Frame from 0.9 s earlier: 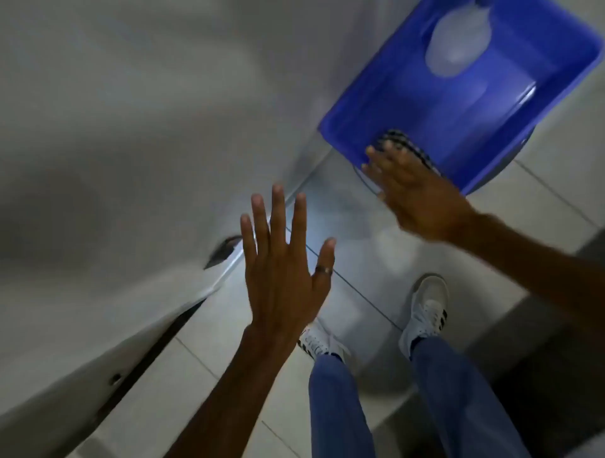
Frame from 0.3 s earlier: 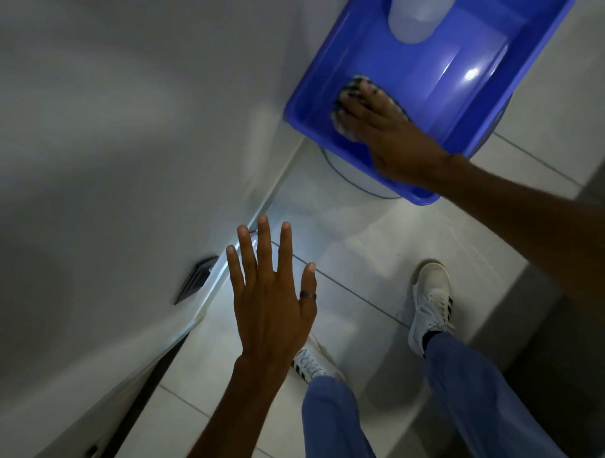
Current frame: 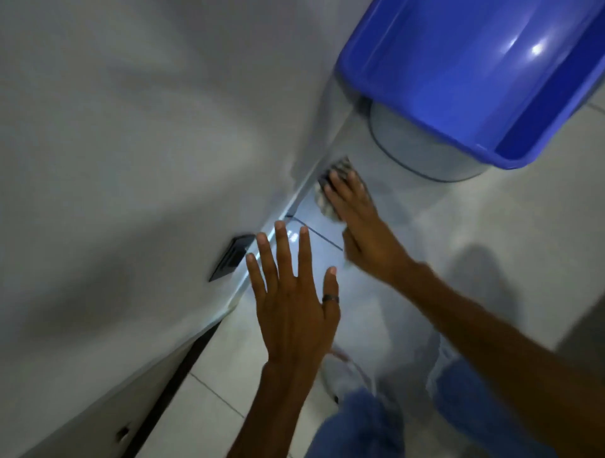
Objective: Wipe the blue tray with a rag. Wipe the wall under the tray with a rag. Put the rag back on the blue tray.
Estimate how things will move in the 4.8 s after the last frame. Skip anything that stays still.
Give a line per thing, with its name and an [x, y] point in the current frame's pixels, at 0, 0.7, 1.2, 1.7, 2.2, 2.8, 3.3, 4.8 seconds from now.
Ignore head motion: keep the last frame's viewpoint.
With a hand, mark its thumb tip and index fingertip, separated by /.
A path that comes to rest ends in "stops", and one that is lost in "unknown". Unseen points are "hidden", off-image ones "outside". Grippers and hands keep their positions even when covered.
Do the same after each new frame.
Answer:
checkered rag: [338, 187] [341, 151] [342, 146] [297, 225] [329, 165] [288, 237] [280, 246] [374, 230]
left hand: [331, 267]/[298, 228] [297, 195]/[304, 158] [291, 208]/[295, 170] [289, 208]/[297, 172] [283, 223]/[282, 188] [279, 229]/[279, 197] [298, 195]/[299, 159] [300, 268]/[269, 217]
right hand: [350, 229]/[332, 191] [331, 146]/[346, 134] [334, 141]/[349, 129] [267, 231]/[294, 211] [309, 167]/[329, 150] [269, 241]/[288, 219] [261, 251]/[281, 225] [395, 231]/[371, 208]

